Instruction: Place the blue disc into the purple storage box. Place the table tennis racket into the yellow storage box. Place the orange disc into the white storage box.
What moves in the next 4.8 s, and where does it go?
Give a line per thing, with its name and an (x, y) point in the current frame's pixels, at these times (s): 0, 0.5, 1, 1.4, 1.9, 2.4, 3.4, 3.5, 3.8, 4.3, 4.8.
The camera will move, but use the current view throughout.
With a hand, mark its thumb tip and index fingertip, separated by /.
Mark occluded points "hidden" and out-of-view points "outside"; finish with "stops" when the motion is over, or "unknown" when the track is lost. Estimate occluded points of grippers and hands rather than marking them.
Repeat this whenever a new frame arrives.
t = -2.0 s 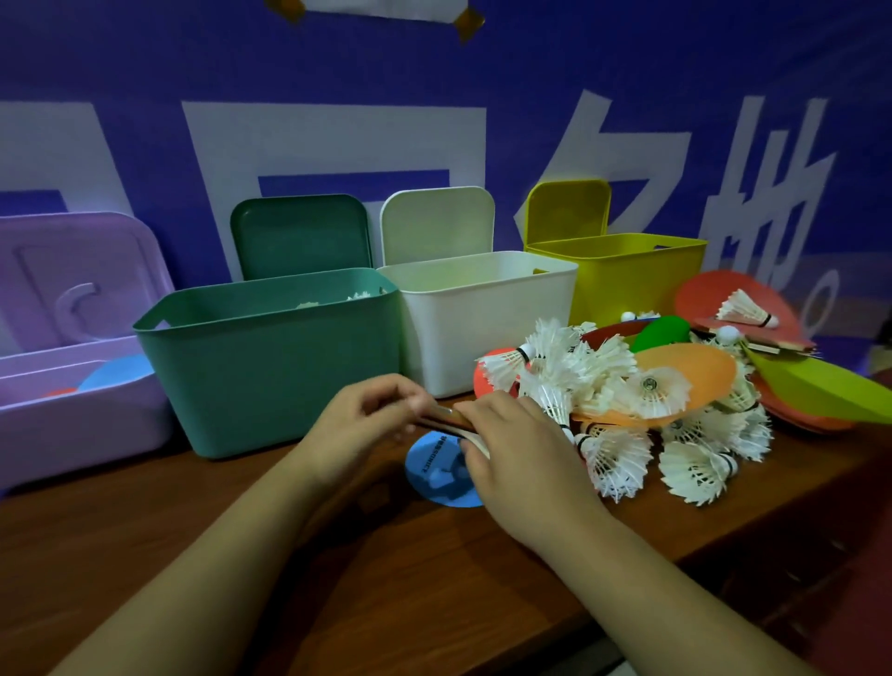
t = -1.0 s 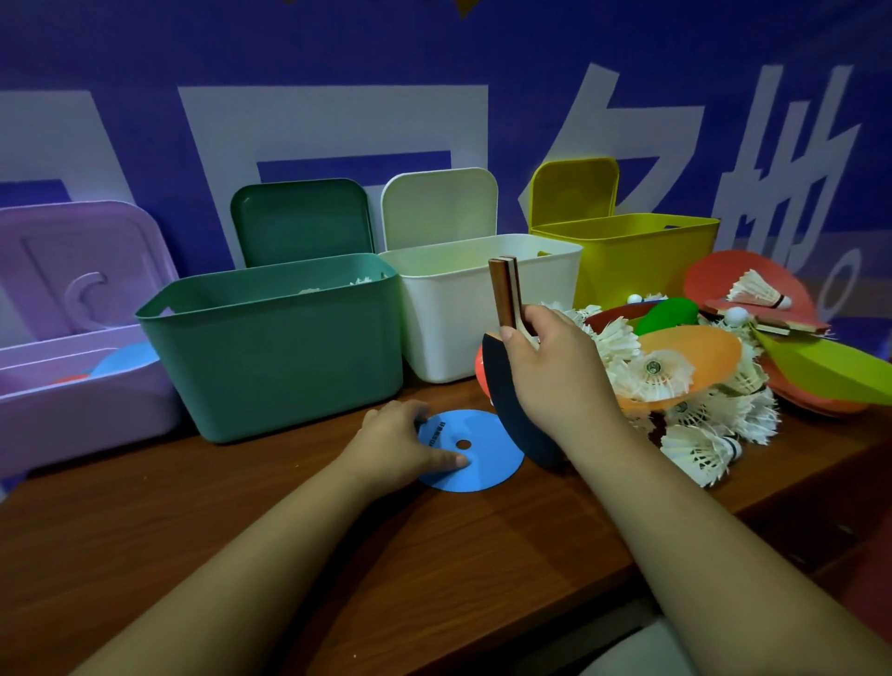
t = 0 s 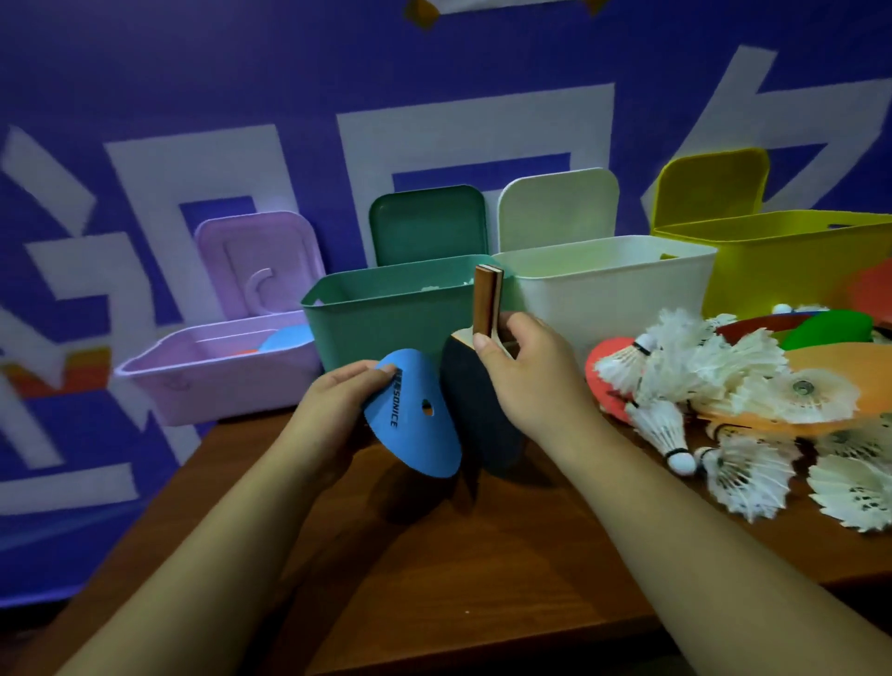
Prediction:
blue disc: (415, 413) (246, 358) hidden hidden hidden hidden hidden hidden hidden hidden hidden
black table tennis racket: (481, 387) (377, 405) (383, 408) (390, 412) (520, 345) (755, 233) (748, 225) hidden hidden hidden hidden
white shuttlecock: (808, 396) (808, 396) (808, 396) (808, 396) (808, 396) (808, 396) (808, 396) (808, 396) (808, 396) (808, 396) (787, 359)
left hand: (393, 373)/(405, 383) (201, 358)/(226, 359) (204, 345)/(194, 337) (329, 403)/(328, 415) (469, 357)/(467, 378) (676, 239)/(643, 241) (661, 276)/(660, 254) (661, 276)/(660, 253) (678, 280)/(667, 263) (800, 353)/(795, 343) (760, 335)/(757, 343)
right hand: (481, 330)/(479, 329) (391, 360)/(399, 360) (404, 364)/(409, 364) (421, 347)/(427, 344) (577, 261)/(564, 273) outside (768, 209)/(767, 210) (780, 210)/(758, 218) (833, 211)/(800, 220) outside/(856, 289) outside/(874, 383)

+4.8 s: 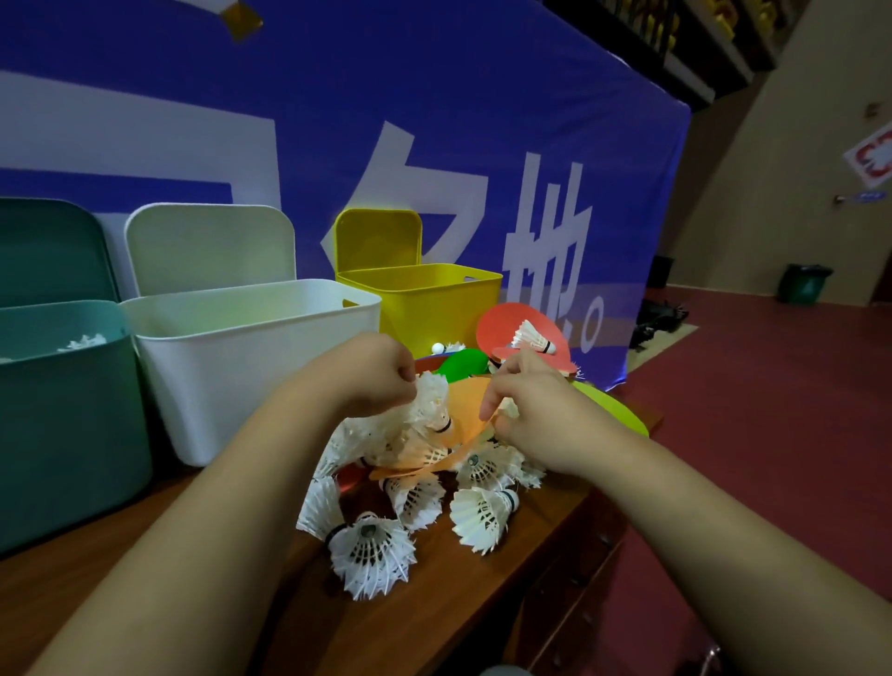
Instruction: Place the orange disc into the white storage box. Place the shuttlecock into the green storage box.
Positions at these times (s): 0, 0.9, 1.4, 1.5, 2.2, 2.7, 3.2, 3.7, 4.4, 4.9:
orange disc: (457, 422) (353, 299) (261, 236) (241, 249) (233, 295) hidden hidden hidden hidden hidden
white shuttlecock: (429, 404) (237, 322) (36, 289) (15, 295) hidden hidden hidden hidden hidden hidden
white shuttlecock: (322, 512) (322, 512) (322, 512) (322, 512) (322, 512) (322, 512) (322, 512) (301, 534) (149, 517) outside
white shuttlecock: (372, 553) (372, 553) (372, 553) (372, 553) (372, 553) (372, 553) (372, 553) (370, 551) (218, 572) (56, 442)
left hand: (408, 385)/(407, 393) (200, 308)/(197, 326) outside outside outside (80, 280)/(103, 295) (341, 431)/(340, 435) (307, 519)/(269, 506) (134, 502)/(110, 503) outside
right hand: (494, 420)/(481, 419) (437, 248)/(433, 277) (322, 260)/(313, 261) (304, 264)/(296, 266) (279, 302)/(267, 295) (284, 322)/(258, 316) (409, 389)/(387, 391) (391, 537)/(376, 495) (234, 537)/(209, 536) (72, 430)/(67, 385)

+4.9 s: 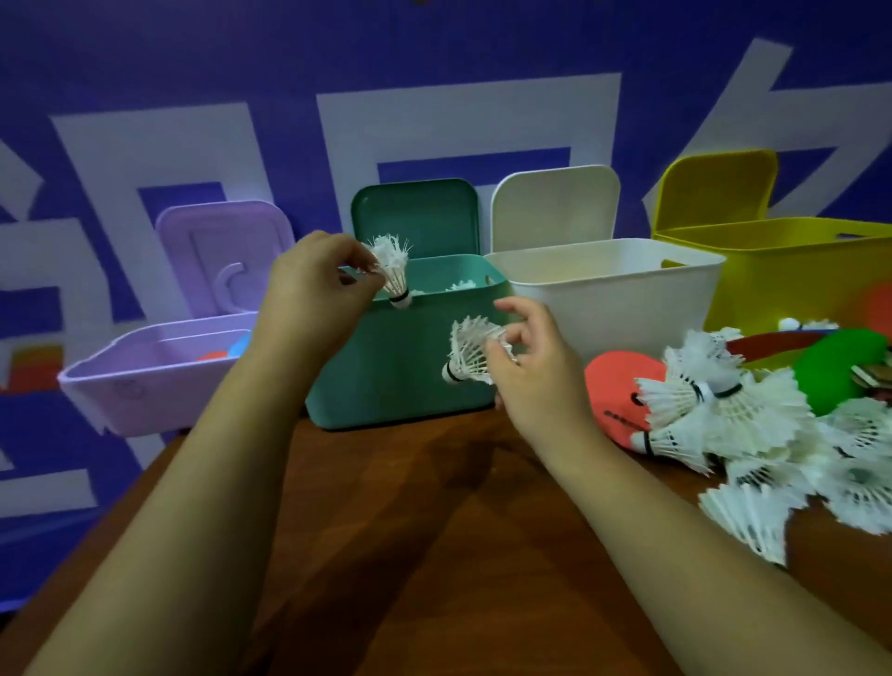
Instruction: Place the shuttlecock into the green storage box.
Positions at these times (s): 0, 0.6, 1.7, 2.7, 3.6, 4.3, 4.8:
white shuttlecock: (676, 442) (676, 442) (676, 442) (676, 442) (597, 429) (364, 419) (343, 339)
white shuttlecock: (750, 518) (750, 518) (750, 518) (750, 518) (663, 484) (441, 380) (440, 411)
left hand: (379, 273)/(371, 270) (343, 351)/(328, 297) (350, 363)/(346, 312) (656, 493)/(651, 418) (623, 464)/(578, 435) (385, 426)/(338, 396) (364, 360)/(333, 365)
right hand: (493, 342)/(495, 309) (506, 377)/(488, 364) (483, 340)/(451, 333) (776, 543)/(782, 487) (691, 478)/(684, 464) (455, 381)/(458, 367) (425, 425)/(455, 355)

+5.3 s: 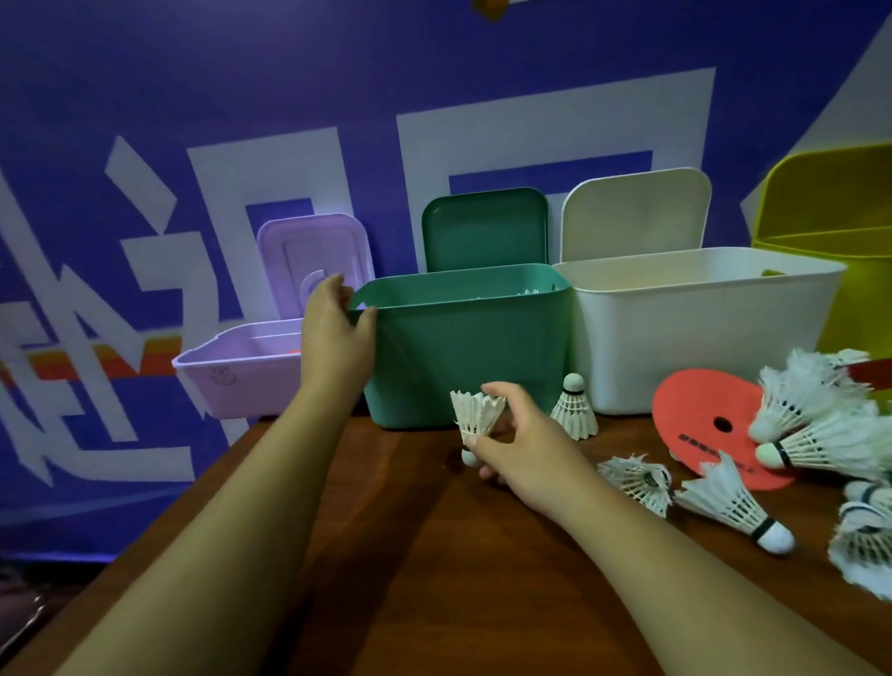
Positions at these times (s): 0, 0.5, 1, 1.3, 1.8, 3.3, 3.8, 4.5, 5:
white shuttlecock: (475, 422) (486, 394) (520, 256) hidden hidden hidden hidden hidden hidden
white shuttlecock: (573, 407) (573, 407) (573, 407) (573, 407) (573, 407) (555, 413) (511, 330) hidden hidden
white shuttlecock: (638, 482) (638, 482) (638, 482) (638, 482) (638, 482) (607, 440) (536, 477) (516, 408) (485, 233)
left hand: (372, 307)/(339, 275) (378, 370)/(362, 309) (429, 391)/(439, 366) (461, 421)/(472, 402) (507, 457)/(522, 435) (543, 412)/(541, 394) (503, 359)/(486, 360) (424, 354)/(424, 297) (416, 363)/(411, 303)
right hand: (471, 433)/(480, 382) (482, 399)/(493, 391) (532, 261)/(528, 266) (557, 276)/(542, 257) (559, 400)/(584, 423) (581, 385)/(618, 409) (551, 431)/(524, 441) (517, 433)/(521, 402) (471, 257)/(498, 225)

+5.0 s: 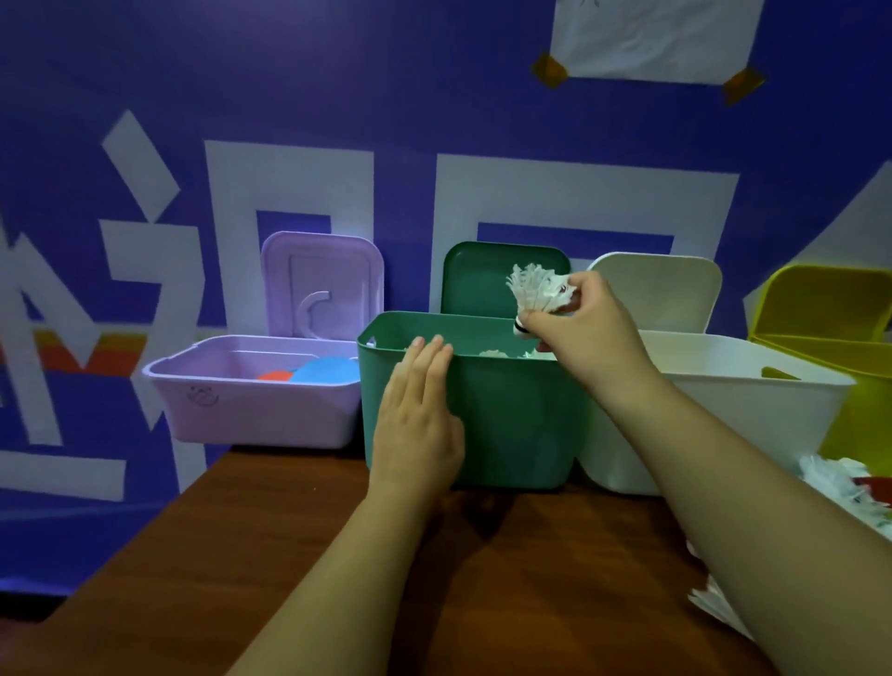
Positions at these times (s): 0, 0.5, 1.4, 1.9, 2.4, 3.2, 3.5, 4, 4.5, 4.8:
white shuttlecock: (539, 295) (415, 340) hidden hidden hidden hidden hidden hidden hidden hidden
white shuttlecock: (719, 602) (719, 602) (719, 602) (718, 604) (617, 517) (517, 377) (488, 372) (480, 335) (494, 334) hidden
white shuttlecock: hidden hidden hidden (834, 666) (759, 606) (627, 336) (582, 283) hidden hidden hidden
left hand: (436, 416)/(441, 351) (434, 418)/(444, 376) (723, 639)/(735, 542) (717, 649)/(707, 609) (619, 518)/(615, 519) (509, 412)/(503, 411) (480, 403)/(473, 405) (475, 371)/(471, 369) (460, 336)/(462, 304) (496, 436)/(510, 413)
right hand: (521, 317)/(551, 289) (447, 314)/(462, 315) (829, 562)/(815, 570) (864, 591)/(830, 580) (792, 594)/(771, 554) (659, 364)/(650, 341) (591, 312)/(596, 297) (566, 351)/(547, 350) stops

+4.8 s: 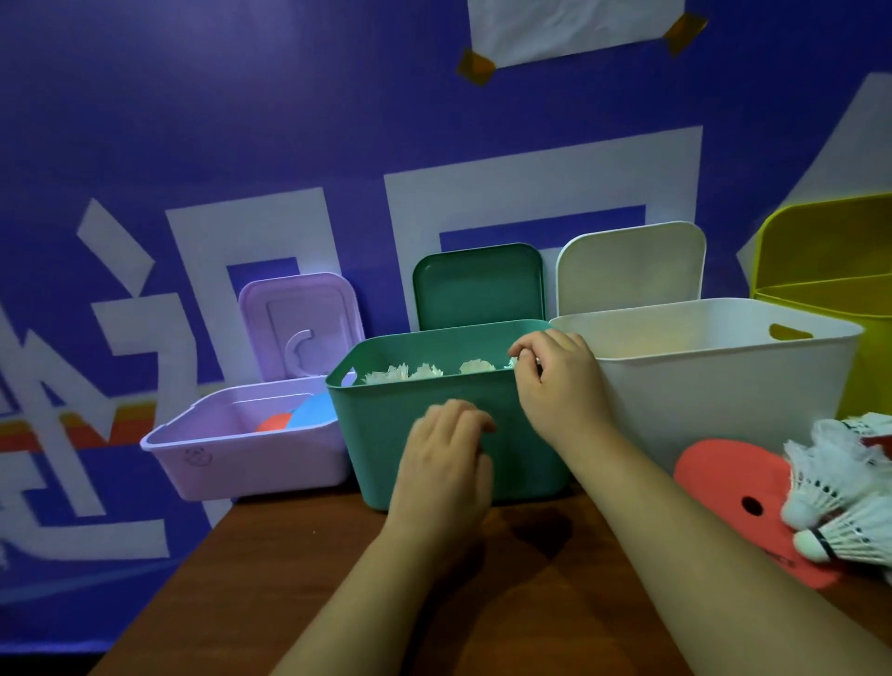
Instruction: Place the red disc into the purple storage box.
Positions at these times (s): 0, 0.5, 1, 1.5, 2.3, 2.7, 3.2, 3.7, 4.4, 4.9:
red disc: (750, 507) (750, 507) (750, 507) (721, 504) (755, 488) (718, 492) (661, 446) (429, 397) (249, 352) hidden
white shuttlecock: hidden hidden hidden hidden (686, 517) (673, 559) (673, 559) (606, 557) (349, 370) (437, 340)
left hand: (473, 457)/(483, 432) (530, 491)/(540, 481) (725, 519)/(684, 517) (678, 498)/(679, 492) (719, 541)/(643, 457) (688, 493)/(629, 428) (608, 436)/(618, 418) (397, 397)/(400, 381) (242, 412)/(227, 356) (314, 452)/(303, 395)
right hand: (532, 354)/(515, 361) (664, 402)/(636, 399) (802, 517)/(754, 484) (706, 546)/(707, 472) (803, 444)/(778, 424) (764, 453)/(744, 429) (672, 513)/(697, 455) (605, 526)/(605, 524) (378, 369)/(369, 366) (450, 338)/(445, 340)

